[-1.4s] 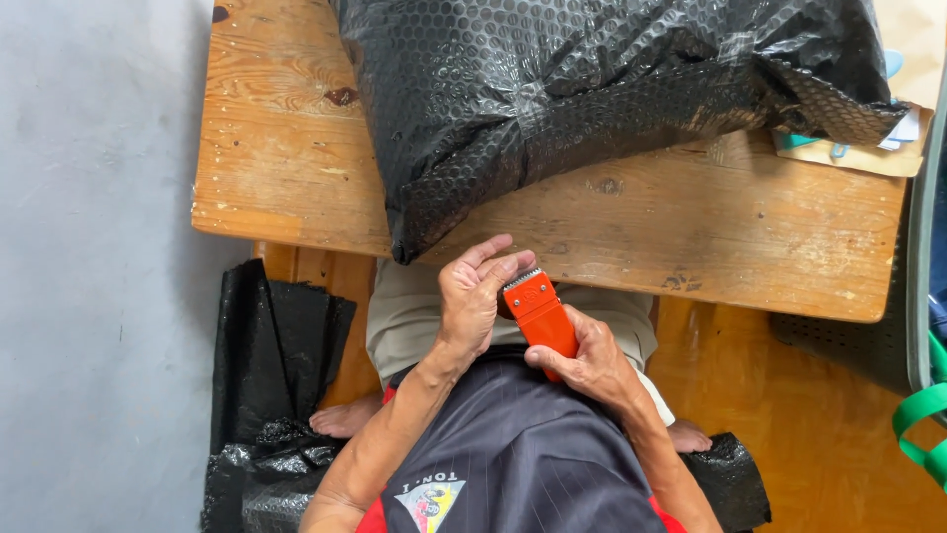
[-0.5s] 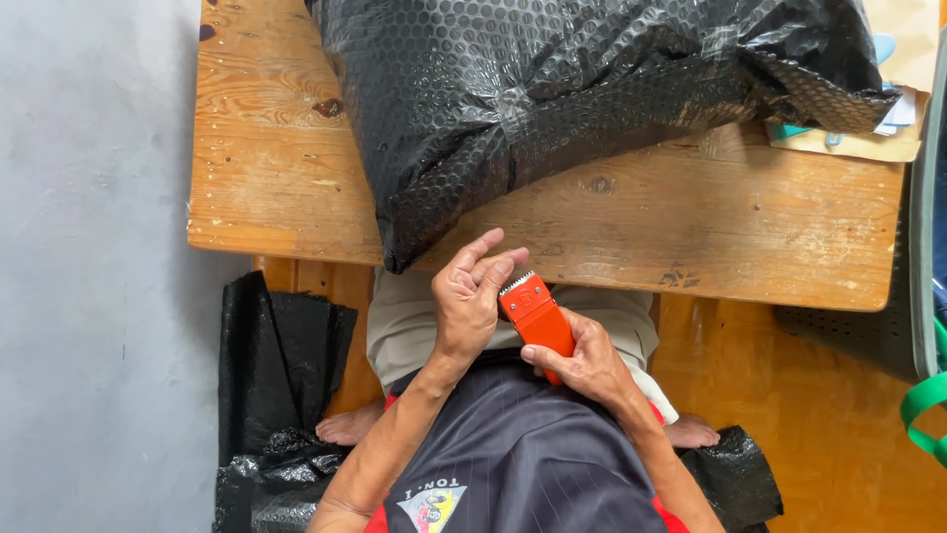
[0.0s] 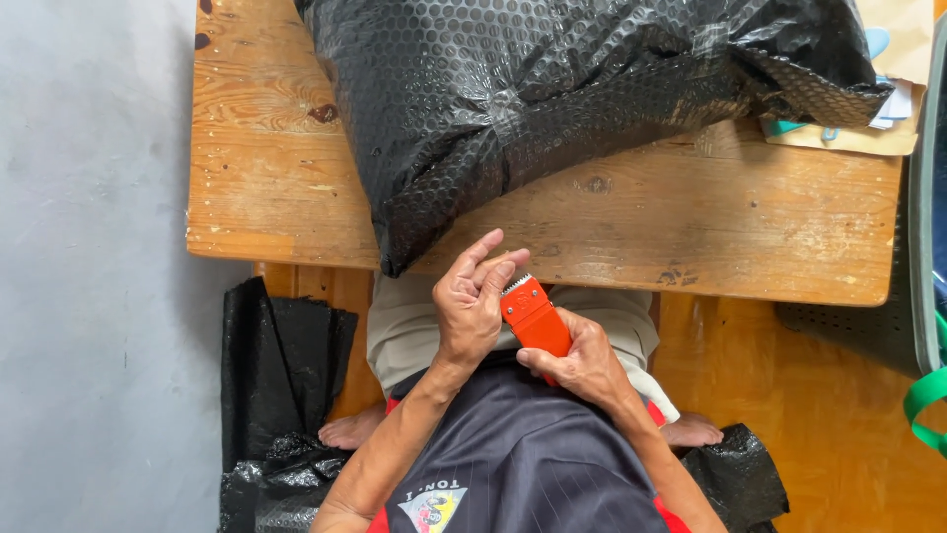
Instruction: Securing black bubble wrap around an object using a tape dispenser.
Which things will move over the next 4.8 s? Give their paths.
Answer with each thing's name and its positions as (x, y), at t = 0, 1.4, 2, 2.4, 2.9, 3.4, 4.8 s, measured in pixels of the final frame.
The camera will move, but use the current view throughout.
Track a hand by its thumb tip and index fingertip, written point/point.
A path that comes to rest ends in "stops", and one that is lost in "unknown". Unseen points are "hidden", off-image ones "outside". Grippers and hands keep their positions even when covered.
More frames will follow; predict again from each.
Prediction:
red tape dispenser: (537, 321) (555, 337) (794, 252) (816, 244) (804, 248) stops
piece of clear tape: hidden hidden hidden hidden (553, 288) (518, 301) (362, 214)
left hand: (510, 267)/(498, 232) (530, 317)/(564, 295) (572, 358)/(553, 280) (591, 370)/(580, 305) (453, 315)/(531, 237) (448, 388)/(474, 241) (384, 211)/(350, 206)
right hand: (519, 358)/(532, 349) (526, 361)/(540, 350) (747, 258)/(792, 283) (767, 239)/(826, 256) (735, 253)/(753, 240) (530, 287)/(533, 280) (384, 207)/(350, 122)

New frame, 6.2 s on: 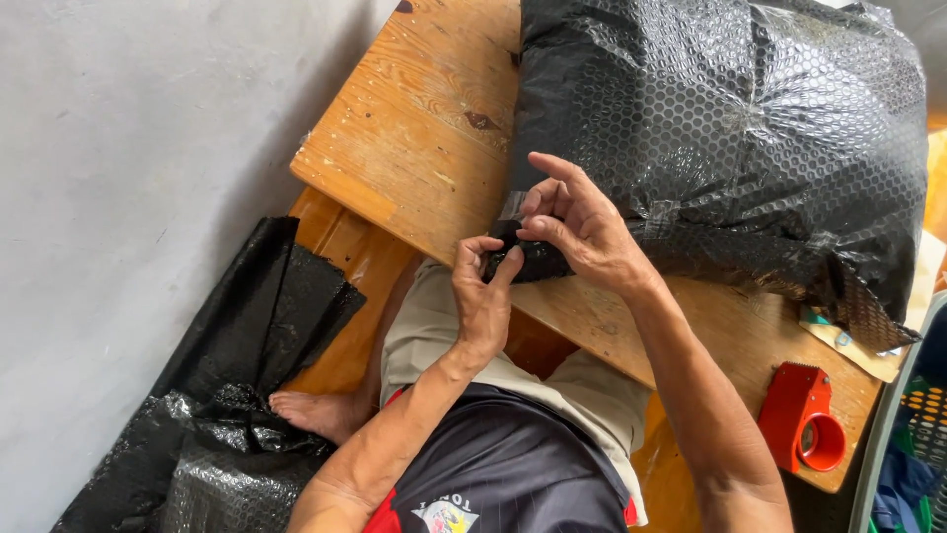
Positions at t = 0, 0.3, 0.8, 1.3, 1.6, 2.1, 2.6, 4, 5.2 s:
black bubble-wrapped package: (722, 141) (722, 141) (722, 141) (722, 141) (722, 141) (722, 141) (722, 141) (722, 141) (721, 165)
piece of clear tape: (513, 204) (519, 199) (530, 236) (524, 227) (520, 225) stops
left hand: (521, 252)/(505, 249) (524, 254)/(514, 221) (522, 251)/(510, 215) (520, 252)/(507, 217) (517, 251)/(506, 217) (511, 253)/(467, 209) (513, 255)/(479, 208) (512, 253)/(512, 215) (514, 242)/(481, 207)
right hand: (537, 219)/(535, 154) (543, 210)/(545, 150) (544, 235)/(534, 159) (540, 226)/(527, 148) (532, 235)/(531, 155) (512, 228)/(549, 146) (516, 194)/(560, 132) (549, 228)/(557, 147) (749, 279)/(805, 269)

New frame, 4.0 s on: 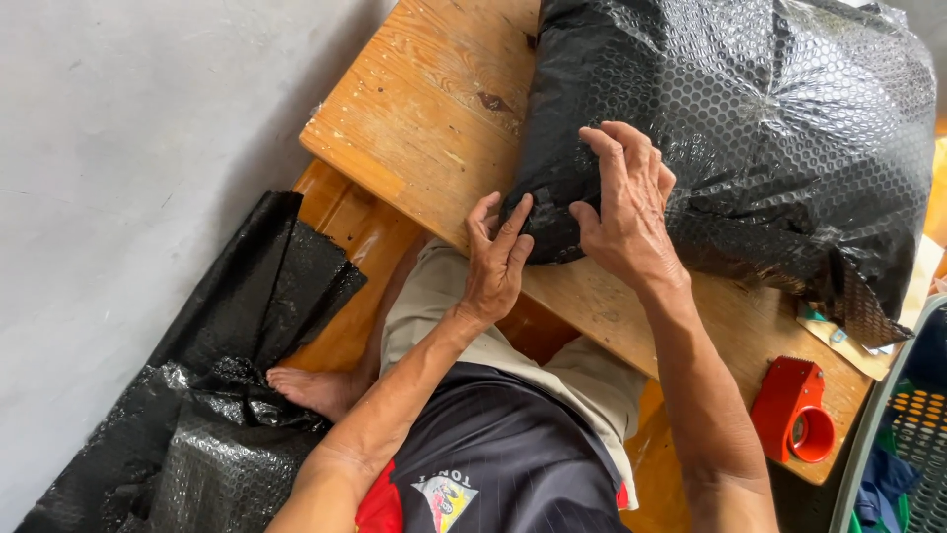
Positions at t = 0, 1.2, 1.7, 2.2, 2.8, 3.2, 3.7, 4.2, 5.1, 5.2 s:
black bubble-wrapped package: (729, 133) (744, 157) (714, 145) (724, 159) (746, 173) (742, 172) (738, 171) (724, 166) (705, 159) (705, 152)
left hand: (529, 236)/(531, 197) (531, 225)/(499, 188) (429, 97)/(412, 84) (745, 383)/(780, 366) (754, 377)/(771, 377) (780, 391)/(762, 363) (806, 375)/(782, 372) (794, 367)/(782, 365) (788, 349)/(773, 345) (789, 338)/(776, 333)
right hand: (568, 212)/(583, 129) (763, 272)/(820, 264) (702, 385)/(756, 420) (714, 378)/(731, 388) (704, 371)/(707, 371) (697, 382)/(724, 383) (707, 388)/(727, 395) (726, 372)/(758, 374) (744, 348)/(748, 341) (749, 338)/(753, 332)

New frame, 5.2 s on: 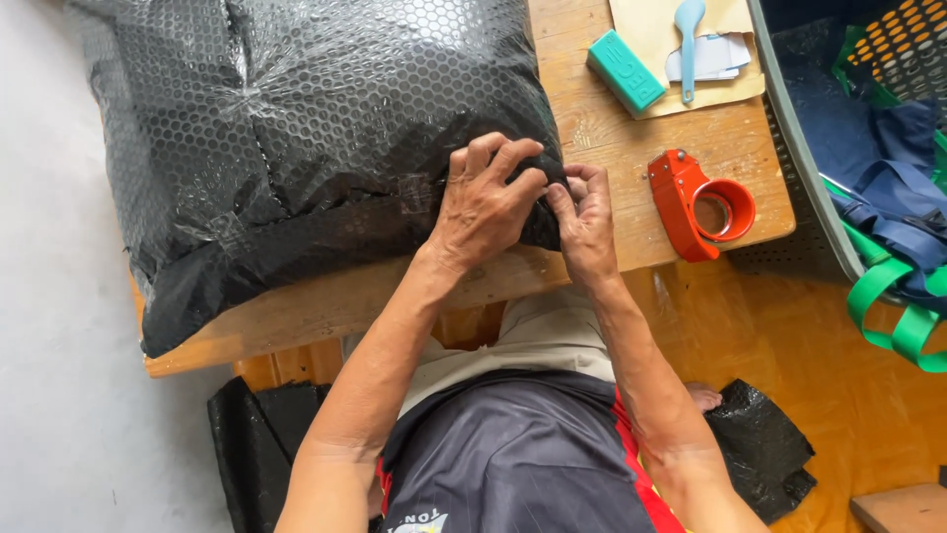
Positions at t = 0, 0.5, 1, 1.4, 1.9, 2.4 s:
left hand: (548, 177)/(535, 183) (550, 175)/(538, 177) (554, 204)/(538, 194) (555, 200)/(549, 210) (560, 196)/(551, 184) (544, 187)/(531, 178)

